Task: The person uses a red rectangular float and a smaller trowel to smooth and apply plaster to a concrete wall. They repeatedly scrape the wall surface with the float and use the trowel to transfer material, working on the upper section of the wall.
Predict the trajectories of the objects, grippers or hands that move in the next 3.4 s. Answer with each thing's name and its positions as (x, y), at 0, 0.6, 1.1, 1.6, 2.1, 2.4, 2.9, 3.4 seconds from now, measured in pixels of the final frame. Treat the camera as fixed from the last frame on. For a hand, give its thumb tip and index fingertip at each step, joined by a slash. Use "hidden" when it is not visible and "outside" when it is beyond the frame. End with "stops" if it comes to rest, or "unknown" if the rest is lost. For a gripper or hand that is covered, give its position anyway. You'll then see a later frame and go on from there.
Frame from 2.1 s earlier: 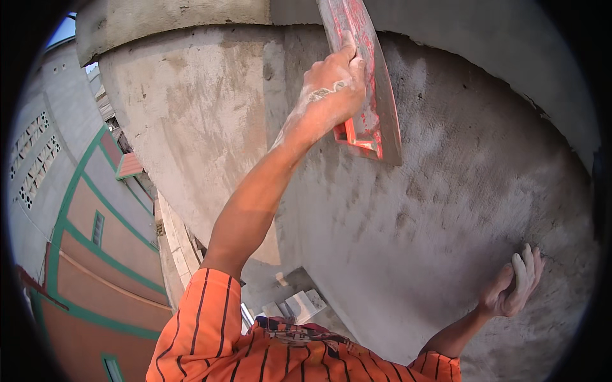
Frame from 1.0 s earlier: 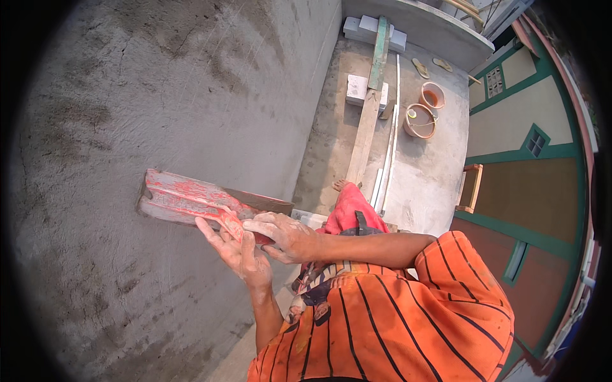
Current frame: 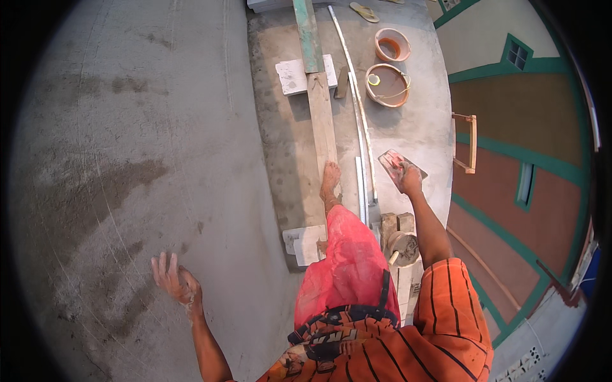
red rectangular plastering float: (400, 170) (385, 95) (387, 90) (308, 106) hidden hidden hidden hidden
left hand: (177, 269)/(172, 255) (180, 265)/(165, 251) (180, 257)/(166, 253) (197, 258)/(195, 253) outside outside outside outside
right hand: (398, 172)/(401, 163) (388, 93)/(389, 90) (399, 92)/(397, 95) (331, 96)/(332, 97) unknown

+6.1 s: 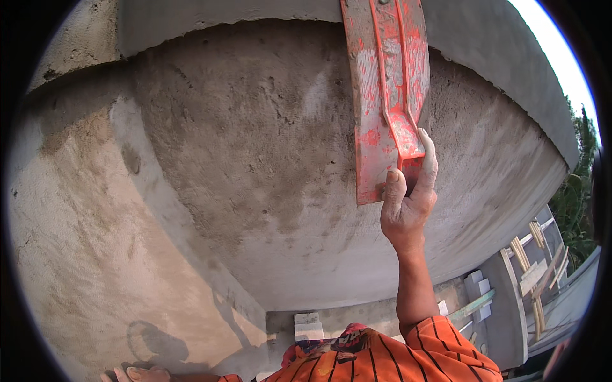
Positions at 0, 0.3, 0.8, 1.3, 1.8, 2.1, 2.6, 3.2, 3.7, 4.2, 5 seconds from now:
red rectangular plastering float: (388, 95) (410, 70) (421, 98) (404, 45) (309, 57) (409, 53) (283, 73) (358, 19) (353, 8) (378, 80) (305, 32)
right hand: (402, 147)/(434, 112) (419, 124)/(449, 92) (411, 153)/(441, 119) (396, 98)/(422, 60) (338, 126)/(373, 69) (417, 113)/(441, 82) (351, 120)/(370, 69) (374, 69)/(400, 22) (381, 63)/(403, 21) (404, 129)/(424, 90) (367, 69)/(377, 20)

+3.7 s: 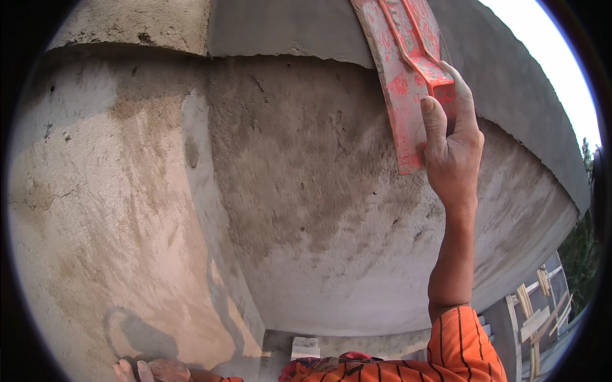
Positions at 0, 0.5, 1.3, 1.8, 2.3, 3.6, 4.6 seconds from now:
red rectangular plastering float: (407, 67) (418, 128) (367, 80) (455, 133) (491, 111) (459, 80) (577, 193)
left hand: (145, 367)/(134, 361) (147, 367)/(135, 361) (139, 369)/(132, 361) (142, 362)/(134, 356) (126, 338)/(119, 333) (243, 283)/(247, 276) (300, 277)/(305, 273)
right hand: (423, 116)/(443, 82) (434, 170)/(452, 140) (412, 119)/(423, 79) (462, 181)/(477, 157) (523, 158)/(521, 125) (509, 117)/(500, 98) (579, 194)/(583, 185)

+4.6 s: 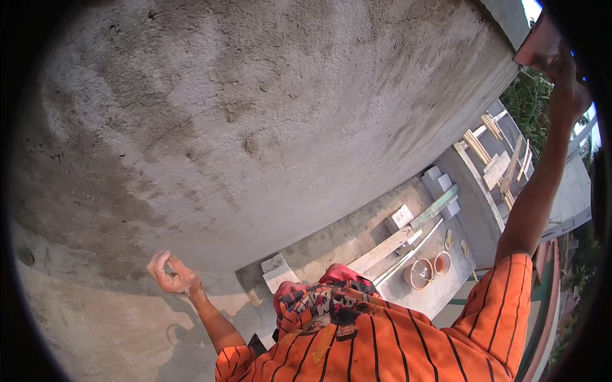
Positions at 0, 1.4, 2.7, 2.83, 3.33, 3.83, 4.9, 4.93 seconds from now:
red rectangular plastering float: (543, 46) (402, 290) (406, 266) (401, 270) (411, 269) (417, 256) (449, 238) (451, 236)
small gray cement-coated trowel: hidden (421, 239) (421, 239) (421, 239) (409, 260) (397, 249) (416, 228) (418, 225)
left hand: (168, 256)/(168, 250) (414, 143)/(422, 132) (398, 172)/(405, 166) (395, 171)/(402, 164) (402, 234)/(397, 235) (409, 240)/(406, 245) (439, 219)/(437, 220) (441, 216)/(439, 217)

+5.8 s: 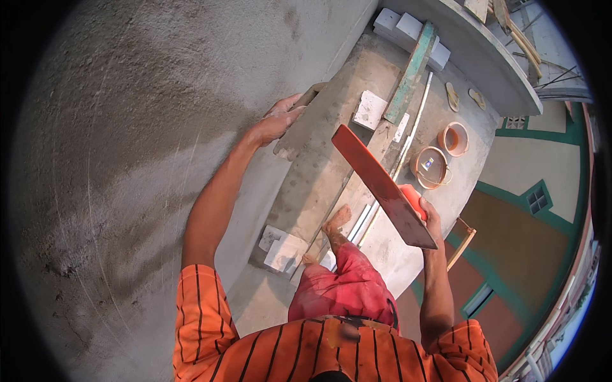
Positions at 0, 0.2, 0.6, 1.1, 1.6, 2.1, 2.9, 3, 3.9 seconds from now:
red rectangular plastering float: (386, 188) (396, 166) (360, 216) (354, 267) (307, 363) outside hidden hidden hidden
small gray cement-coated trowel: (304, 120) (311, 108) (310, 112) (288, 164) (202, 240) (145, 362) outside outside outside
left hand: (307, 107)/(310, 96) (308, 99)/(309, 89) (296, 120)/(298, 103) (249, 213)/(257, 185) (162, 341)/(142, 312) outside outside outside outside
right hand: (423, 195)/(405, 189) (435, 174)/(419, 162) (403, 231)/(391, 210) (405, 302)/(399, 264) outside/(336, 362) outside outside outside unknown

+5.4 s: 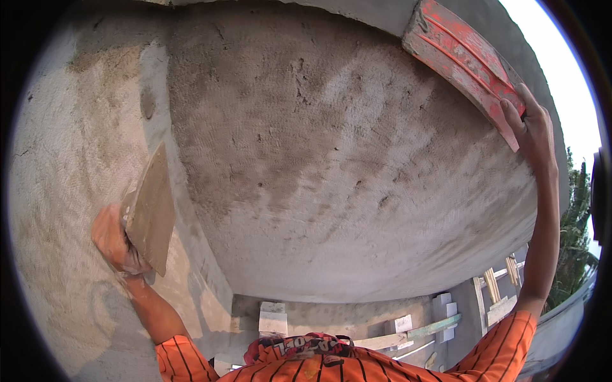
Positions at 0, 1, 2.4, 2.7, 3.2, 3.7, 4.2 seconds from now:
red rectangular plastering float: (467, 69) (422, 52) (465, 35) (430, 37) (446, 74) (412, 46) (387, 9)
small gray cement-coated trowel: (151, 212) (130, 231) (153, 195) (149, 191) (152, 187) (135, 202) (143, 208)
left hand: (145, 235)/(117, 208) (133, 245)/(105, 219) (152, 210)/(122, 207) (142, 206)/(117, 203) (144, 194)/(120, 186) (132, 215)/(110, 199) (135, 221)/(115, 202)
right hand: (500, 97)/(507, 81) (461, 88)/(475, 76) (471, 38)/(477, 29) (461, 62)/(471, 54) (469, 125)/(472, 121) (421, 80)/(425, 72) outside/(411, 4)

